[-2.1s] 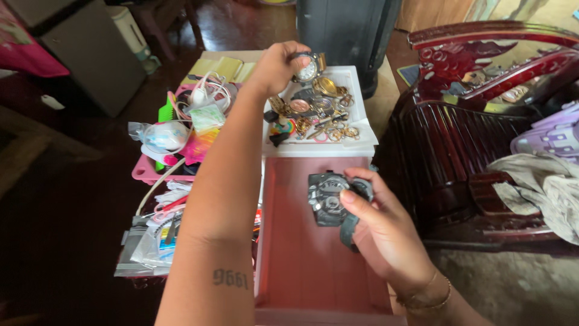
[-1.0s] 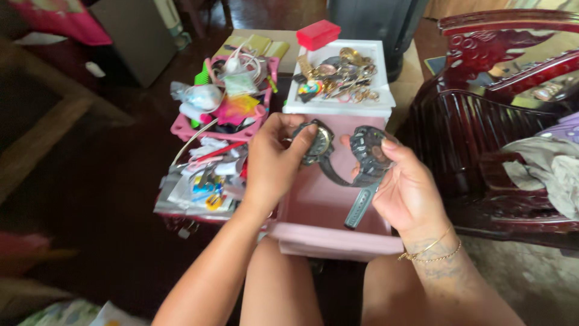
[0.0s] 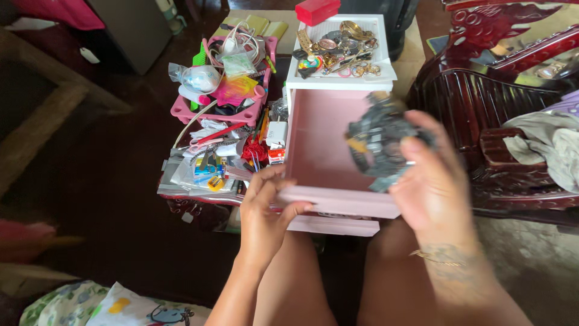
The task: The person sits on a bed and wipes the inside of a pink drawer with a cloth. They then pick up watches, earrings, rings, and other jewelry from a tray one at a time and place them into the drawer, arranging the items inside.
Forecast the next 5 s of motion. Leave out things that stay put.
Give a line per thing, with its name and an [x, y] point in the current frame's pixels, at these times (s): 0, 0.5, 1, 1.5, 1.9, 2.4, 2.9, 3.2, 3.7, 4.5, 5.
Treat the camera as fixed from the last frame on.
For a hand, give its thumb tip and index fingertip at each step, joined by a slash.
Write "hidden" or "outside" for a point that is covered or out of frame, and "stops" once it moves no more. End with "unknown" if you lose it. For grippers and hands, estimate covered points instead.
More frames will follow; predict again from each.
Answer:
dark watch with tan strap: [377, 116] [408, 119] [349, 159] [342, 156] [341, 157] [339, 164] [341, 189] [336, 193] [318, 190] [315, 247] [323, 246]
chunky black sports watch: [385, 148] [420, 167] [353, 182] [347, 171] [346, 174] [344, 185] [348, 212] [346, 218] [331, 210] [331, 272] [344, 274]
silver watch with grey strap: [418, 143] [454, 159] [377, 179] [366, 166] [365, 168] [365, 177] [370, 205] [369, 208] [344, 188] [346, 250] [364, 247]
pink top drawer: [337, 149] [338, 122] [344, 111] stops
pink middle drawer: [333, 225] [333, 225] [333, 225] [337, 141] [339, 141] [336, 142] [336, 156] [337, 155] [342, 156] [338, 182] [339, 184]
left hand: [310, 205]/[292, 183] [314, 140]/[296, 119] [318, 128]/[287, 94] [300, 136]/[290, 128] [300, 127]/[291, 127] [305, 124]/[291, 129] [298, 149]/[290, 128] [302, 136]/[303, 128] [325, 130]/[327, 122] [325, 131]/[328, 125] [311, 142]/[315, 132]
right hand: [413, 146]/[414, 117] [461, 172]/[455, 143] [369, 182]/[367, 161] [357, 164]/[378, 142] [356, 168]/[382, 145] [354, 178]/[377, 146] [363, 207]/[376, 174] [355, 218]/[367, 163] [331, 209]/[334, 164] [335, 276]/[333, 218] [353, 269]/[341, 215]

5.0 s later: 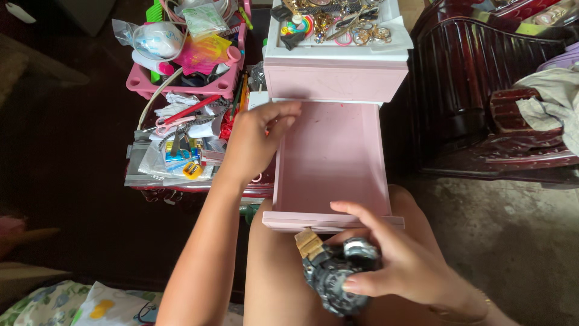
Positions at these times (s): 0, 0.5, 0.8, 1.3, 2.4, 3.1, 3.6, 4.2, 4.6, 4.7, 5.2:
dark watch with tan strap: [313, 251] [346, 125] [314, 144] [311, 143] [315, 131] hidden hidden [303, 127] stops
chunky black sports watch: [338, 283] [356, 150] [323, 167] [323, 168] [344, 161] [339, 134] [361, 115] [340, 125] stops
silver watch with grey strap: [360, 251] [389, 137] [343, 148] [340, 149] [371, 147] [393, 109] [399, 124] [334, 110] [299, 107] [298, 105] [318, 104]
left hand: [293, 121]/[297, 107] [280, 143]/[282, 130] [295, 157]/[295, 140] [305, 146]/[307, 122] [312, 129]/[320, 125] [319, 148]/[328, 128] [343, 118]/[346, 115] [295, 104]/[296, 92] [290, 130]/[285, 107] [292, 127]/[289, 104] [298, 125]/[309, 111]
right hand: [348, 283]/[333, 209] [372, 146]/[368, 103] [335, 162]/[333, 127] [334, 167]/[329, 138] [354, 166]/[356, 143] [376, 119]/[387, 100] [395, 144]/[389, 115] [346, 127]/[344, 108] [321, 119]/[312, 110] [321, 121]/[311, 112] [350, 126]/[339, 118]

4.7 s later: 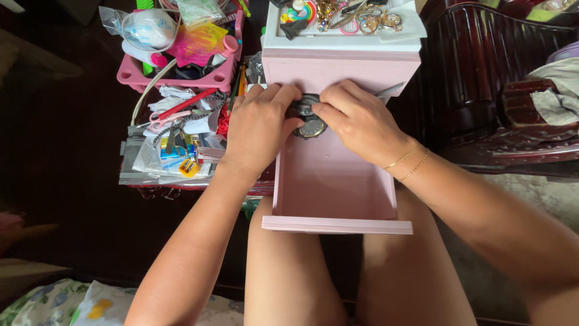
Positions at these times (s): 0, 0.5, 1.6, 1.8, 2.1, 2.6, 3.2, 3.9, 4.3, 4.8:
silver watch with grey strap: [307, 106] [329, 106] [325, 130] [325, 130] [325, 130] [325, 130] hidden hidden hidden hidden
pink middle drawer: [336, 165] [336, 165] [336, 165] [334, 171] [333, 171] [333, 162] [330, 131] [331, 114] stops
left hand: [298, 125]/[294, 100] [304, 123]/[317, 108] [297, 246]/[272, 197] [301, 239]/[278, 204] [301, 236]/[278, 219] [300, 216]/[275, 199] [300, 149]/[269, 120] [241, 151]/[227, 137] [295, 204]/[289, 189] [301, 179]/[302, 159]
right hand: [330, 118]/[318, 109] [361, 125]/[349, 115] [404, 220]/[397, 191] [399, 223]/[387, 213] [380, 244]/[379, 226] [378, 244]/[381, 226] [380, 242]/[376, 226] [381, 206]/[376, 194] [324, 181]/[320, 149] [330, 182]/[319, 147]

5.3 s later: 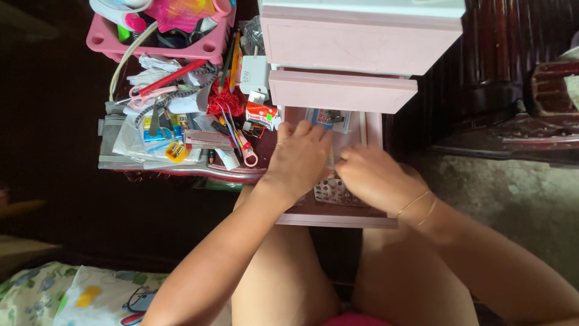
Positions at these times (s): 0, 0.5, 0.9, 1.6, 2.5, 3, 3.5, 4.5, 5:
red and white thumb tacks box: [262, 114] [262, 114] [262, 114] [262, 114] [255, 108] [284, 151] [333, 156] [333, 152] [331, 157]
left hand: [324, 171]/[323, 141] [326, 153]/[317, 124] [315, 137]/[313, 127] [257, 161]/[254, 146] [247, 110]/[245, 94] [264, 147]/[271, 137] [334, 170]/[334, 148] [336, 169]/[336, 144] [337, 174]/[332, 141]
right hand: [350, 176]/[349, 173] [342, 157]/[343, 144] [347, 149]/[342, 129] [325, 139]/[324, 138] [320, 148]/[316, 122] [317, 160]/[308, 129] [350, 163]/[349, 140] [373, 159]/[359, 146] [370, 161]/[358, 151]

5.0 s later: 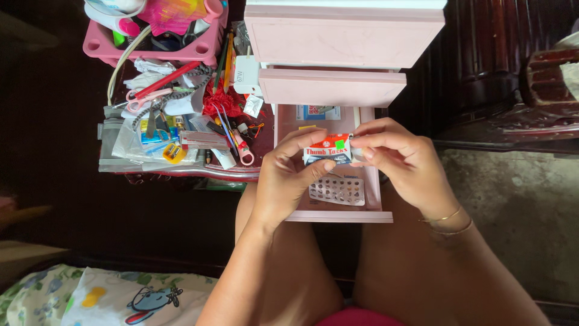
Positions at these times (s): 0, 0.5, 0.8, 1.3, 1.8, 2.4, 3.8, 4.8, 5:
red and white thumb tacks box: [327, 149] [335, 157] [332, 161] [333, 159] [333, 167] [330, 135] [326, 128] stops
white tube with blue label: [224, 158] [224, 158] [224, 158] [224, 158] [224, 158] [224, 158] [224, 158] [215, 120] [231, 124]
small flat whitish packet: [204, 139] [204, 139] [204, 139] [204, 139] [204, 139] [204, 139] [195, 141] [221, 109] [242, 101]
left hand: [333, 166]/[328, 134] [339, 174]/[336, 138] [335, 181]/[346, 154] [339, 179]/[344, 155] [337, 182]/[338, 153] [310, 151]/[316, 135] [197, 153]/[194, 147] [219, 159]/[207, 146] [219, 160]/[207, 146]
right hand: [366, 152]/[354, 143] [368, 156]/[363, 143] [358, 156]/[354, 147] [368, 150]/[362, 144] [348, 189]/[348, 163] [328, 155]/[342, 137] [230, 133]/[231, 131] [220, 128]/[226, 120] [237, 129]/[240, 120]

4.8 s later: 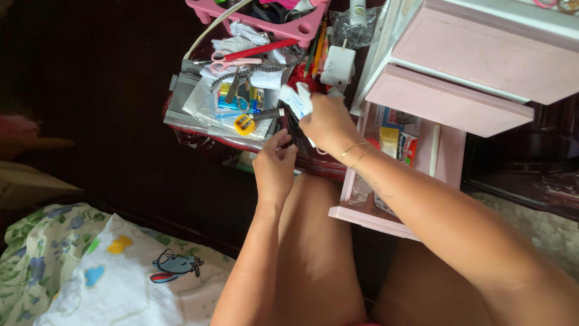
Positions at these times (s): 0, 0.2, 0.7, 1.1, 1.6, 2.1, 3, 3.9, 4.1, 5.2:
white tube with blue label: [297, 107] [316, 115] [417, 186] [410, 191] [404, 210] [396, 209] stops
small flat whitish packet: [305, 97] [334, 96] [432, 163] [423, 180] [401, 180] [402, 182] [402, 182] [402, 182] [402, 182] hidden
colorful nail clipper with pink ring: [318, 140] [318, 140] [318, 140] [318, 140] [318, 140] [318, 140] [318, 140] [319, 141] [342, 109] [319, 131]
left hand: [293, 146]/[283, 130] [295, 147]/[284, 130] [389, 178]/[386, 145] [398, 186]/[394, 166] [392, 202]/[383, 183] [382, 185]/[384, 186] [301, 135]/[298, 123] [330, 102]/[319, 95] [352, 111]/[338, 110] [331, 147]/[327, 136]
right hand: [306, 116]/[311, 110] [330, 122]/[332, 113] [434, 182]/[424, 170] [432, 181]/[434, 172] [415, 182]/[410, 172] [446, 173]/[443, 167] [335, 132]/[329, 126] [365, 143]/[366, 136] [438, 141]/[437, 130] [361, 157]/[356, 147]

